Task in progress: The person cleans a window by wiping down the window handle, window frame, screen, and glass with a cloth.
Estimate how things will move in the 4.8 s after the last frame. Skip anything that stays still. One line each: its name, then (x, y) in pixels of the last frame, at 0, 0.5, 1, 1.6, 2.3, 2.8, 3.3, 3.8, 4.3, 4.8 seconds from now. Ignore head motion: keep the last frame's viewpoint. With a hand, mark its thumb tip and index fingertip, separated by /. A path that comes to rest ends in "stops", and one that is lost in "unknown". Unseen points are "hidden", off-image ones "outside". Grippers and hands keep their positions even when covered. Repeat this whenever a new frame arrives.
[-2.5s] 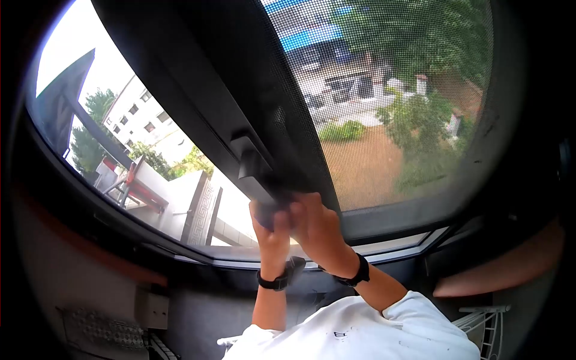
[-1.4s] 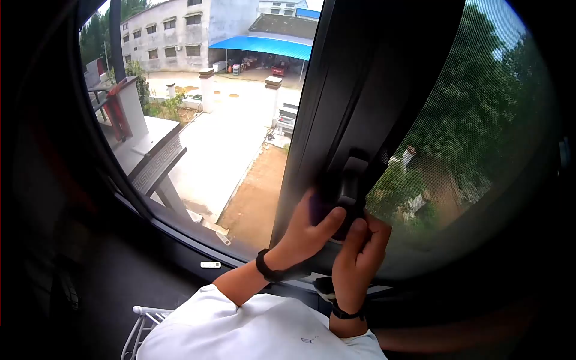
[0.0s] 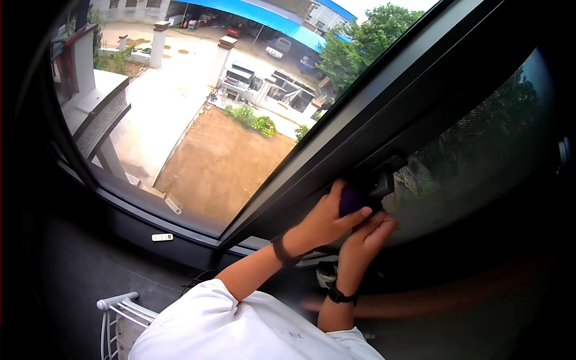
dark purple cloth: (356, 201) (361, 193) (356, 196) (361, 195) (356, 199) (355, 199) (359, 197) (356, 195) (341, 205) (337, 205)
left hand: (366, 211)/(351, 184) (376, 199)/(363, 183) (369, 197)/(353, 180) (374, 197)/(359, 187) (369, 203)/(352, 185) (368, 204)/(352, 184) (369, 200)/(352, 183) (371, 198)/(355, 187) (355, 203)/(341, 192) (350, 207)/(334, 191)
right hand: (378, 214)/(374, 213) (386, 204)/(384, 206) (381, 204)/(376, 207) (386, 208)/(382, 210) (376, 215)/(374, 213) (377, 211)/(375, 207) (383, 206)/(383, 201) (381, 205)/(381, 201) (366, 213)/(368, 209) (359, 213)/(359, 212)

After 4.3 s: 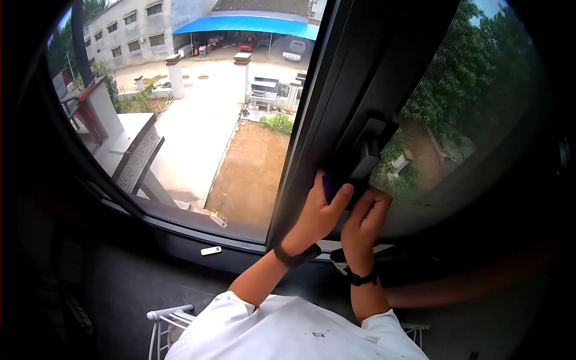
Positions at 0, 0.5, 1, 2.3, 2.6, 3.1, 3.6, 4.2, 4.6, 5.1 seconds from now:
dark purple cloth: (338, 188) (337, 189) (341, 181) (337, 186) (332, 192) (336, 193) (336, 186) (311, 219) (296, 248) (314, 248)
left hand: (351, 183)/(340, 175) (348, 188)/(334, 175) (356, 181)/(341, 170) (353, 185)/(334, 177) (346, 190)/(330, 185) (352, 196)/(330, 187) (352, 182)/(335, 172) (315, 228)/(307, 205) (286, 243)/(296, 233) (306, 234)/(317, 234)
right hand: (366, 192)/(368, 188) (361, 193)/(363, 192) (368, 182)/(372, 179) (362, 189)/(367, 186) (356, 196)/(363, 193) (358, 201)/(356, 201) (362, 190)/(365, 184) (331, 228)/(326, 221) (309, 250)/(307, 241) (322, 252)/(326, 244)

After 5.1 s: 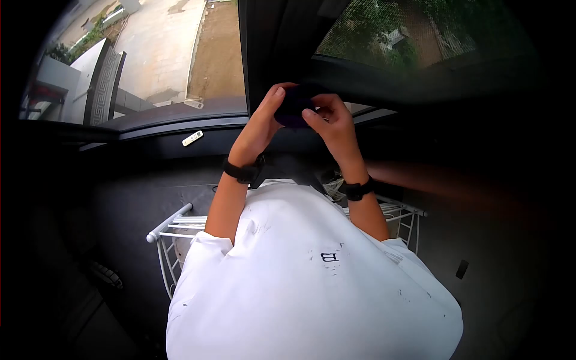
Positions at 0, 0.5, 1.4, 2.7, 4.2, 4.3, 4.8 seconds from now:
dark purple cloth: (294, 107) (328, 110) (350, 124) (384, 130) (337, 129) (340, 128) (335, 129)
left hand: (280, 87)/(298, 88) (328, 106)/(330, 92) (350, 117)/(350, 108) (387, 129)/(391, 115) (327, 138)/(336, 124) (327, 140)/(334, 127) (316, 144)/(313, 138)
right hand: (306, 112)/(311, 101) (341, 118)/(344, 111) (356, 133)/(357, 121) (386, 128)/(370, 128) (343, 129)/(351, 123) (346, 128)/(354, 121) (350, 125)/(356, 120)

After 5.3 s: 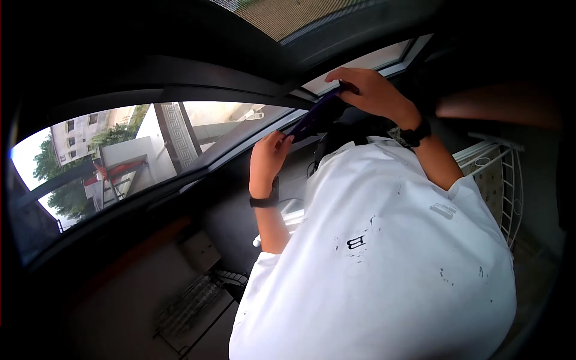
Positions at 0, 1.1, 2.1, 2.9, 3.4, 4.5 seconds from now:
dark purple cloth: (319, 115) (305, 61) (305, 69) (332, 48) (283, 67) (184, 78)
left hand: (292, 141)/(286, 141) (259, 93)/(252, 82) (255, 83)/(241, 64) (275, 83)/(272, 71) (203, 138)/(200, 103) (152, 171)/(107, 161)
right hand: (341, 94)/(339, 87) (341, 29)/(348, 23) (331, 44)/(337, 38) (355, 15)/(363, 9) (328, 36)/(338, 23) outside

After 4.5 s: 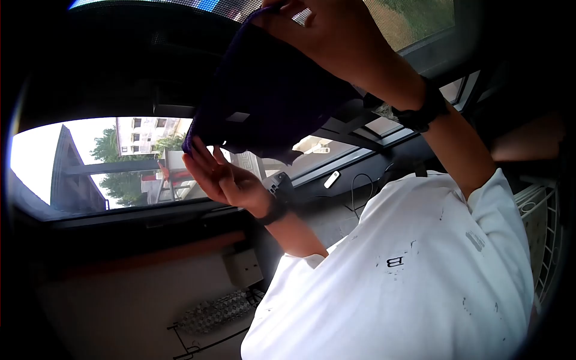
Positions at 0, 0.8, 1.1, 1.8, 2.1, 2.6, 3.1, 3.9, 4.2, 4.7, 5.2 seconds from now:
dark purple cloth: (265, 94) (269, 96) (254, 106) (295, 134) (323, 132) (361, 126) (364, 146) (353, 145) (349, 141) (350, 150) (352, 158)
left hand: (222, 171)/(182, 151) (195, 89)/(141, 92) (198, 96)/(147, 106) (224, 129)/(229, 114) (290, 135)/(292, 129) (316, 130)/(323, 128) (324, 145)/(332, 136) (306, 148)/(315, 134) (333, 149)/(315, 129) (328, 143)/(326, 137) (338, 148)/(339, 146)
right hand: (264, 19)/(272, 6) (320, 92)/(337, 82) (311, 136)/(328, 129) (323, 170)/(334, 165) (353, 119)/(363, 119) (395, 137)/(405, 138) (396, 139)/(406, 142) (390, 159)/(401, 161) (389, 150)/(400, 152) (371, 168)/(380, 165) (370, 182)/(378, 176)

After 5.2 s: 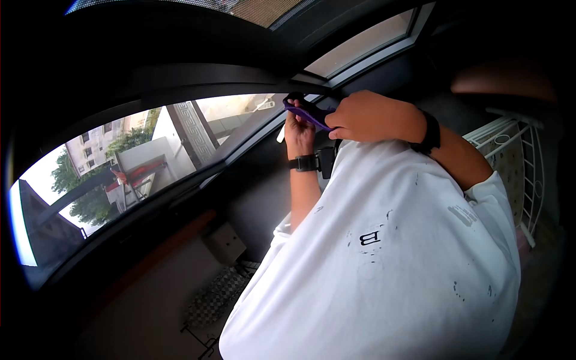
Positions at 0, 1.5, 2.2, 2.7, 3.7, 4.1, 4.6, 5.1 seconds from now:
dark purple cloth: (309, 112) (319, 106) (311, 113) (311, 106) (287, 76) (268, 61) (249, 35) (258, 25)
left hand: (290, 103)/(291, 100) (285, 100)/(284, 84) (269, 100)/(268, 95) (260, 106)/(273, 118) (262, 62)/(262, 78) (232, 37)/(233, 64) (244, 6)/(234, 36) (279, 9)/(277, 28)
right hand: (335, 136)/(343, 127) (352, 135)/(356, 131) (347, 133)/(355, 131) (356, 111)/(366, 108) (329, 101)/(336, 102) (320, 88)/(325, 92) (321, 59)/(324, 65) (322, 54)/(328, 61)

